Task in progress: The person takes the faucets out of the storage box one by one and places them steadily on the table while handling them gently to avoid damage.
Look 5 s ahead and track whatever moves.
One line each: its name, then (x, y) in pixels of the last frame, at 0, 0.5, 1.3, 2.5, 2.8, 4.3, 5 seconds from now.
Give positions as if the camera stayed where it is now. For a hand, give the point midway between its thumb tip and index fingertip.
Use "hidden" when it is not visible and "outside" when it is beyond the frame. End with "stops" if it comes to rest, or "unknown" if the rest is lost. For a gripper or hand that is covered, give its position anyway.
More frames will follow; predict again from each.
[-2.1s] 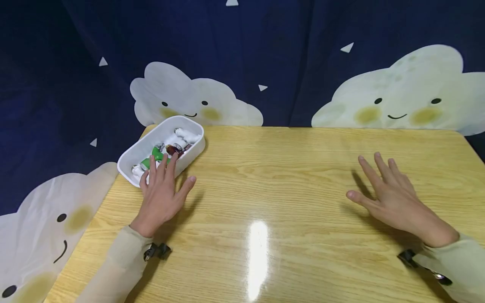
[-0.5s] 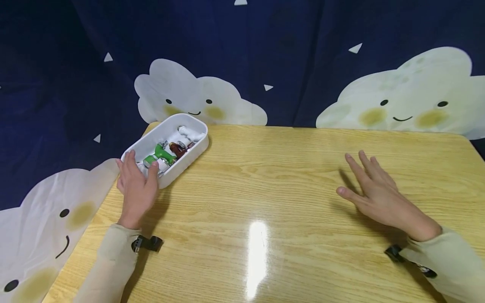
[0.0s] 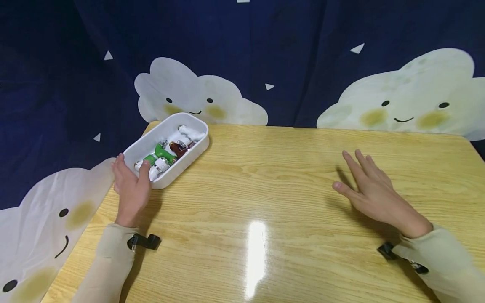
white plastic storage box: (165, 151) (165, 151) (165, 151) (174, 154) (176, 155) (186, 160) (187, 161)
white faucet: (190, 136) (190, 136) (189, 136) (200, 141) (203, 143) (217, 158) (218, 161)
left hand: (135, 157) (132, 163) (130, 166) (134, 164) (136, 163) (146, 160) (149, 159)
right hand: (342, 168) (335, 163) (323, 161) unknown

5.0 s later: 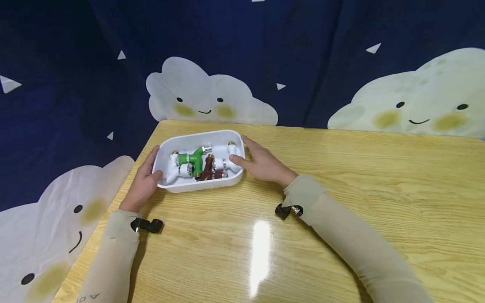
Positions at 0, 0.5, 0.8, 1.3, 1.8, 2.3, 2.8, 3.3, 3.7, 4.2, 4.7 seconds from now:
white plastic storage box: (199, 162) (204, 163) (206, 163) (212, 164) (220, 167) (231, 170) (244, 174) (250, 179) (250, 179) (253, 177) (256, 175)
white faucet: (230, 162) (235, 165) (237, 165) (244, 168) (252, 173) (262, 177) (276, 181) (283, 186) (283, 187) (286, 185) (288, 182)
left hand: (161, 158) (167, 158) (168, 158) (174, 158) (181, 158) (193, 159) (204, 163) (209, 168) (209, 168) unknown
right hand: (240, 144) (246, 146) (249, 147) (255, 150) (265, 156) (278, 160) (292, 165) (300, 170) (302, 171) (304, 168) (306, 165)

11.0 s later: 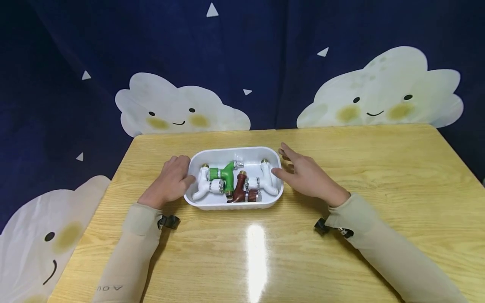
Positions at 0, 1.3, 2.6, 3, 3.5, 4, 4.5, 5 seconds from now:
right hand: (279, 156) (277, 153) (256, 161) (251, 165) (253, 168) (255, 178) (256, 181) (258, 181)

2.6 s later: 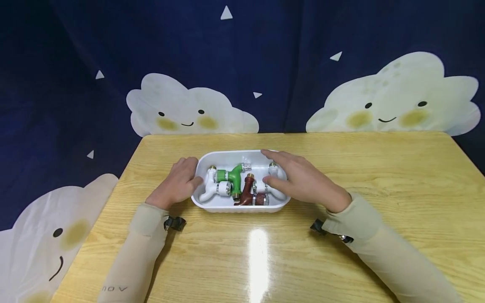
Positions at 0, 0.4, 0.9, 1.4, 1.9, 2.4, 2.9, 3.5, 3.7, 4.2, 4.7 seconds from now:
right hand: (265, 164) (260, 167) (261, 171) (263, 181) (264, 184) (266, 185) (271, 183) stops

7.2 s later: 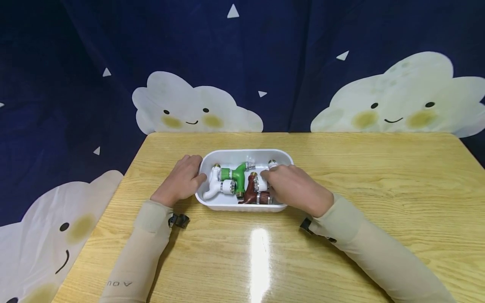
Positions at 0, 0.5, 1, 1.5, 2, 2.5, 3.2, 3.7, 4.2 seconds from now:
white faucet: (268, 181) (269, 181) (272, 178) (274, 176) (276, 173) (280, 172) (283, 169) stops
right hand: (272, 184) (274, 185) (274, 180) (277, 178) (279, 174) (281, 172) (283, 169) stops

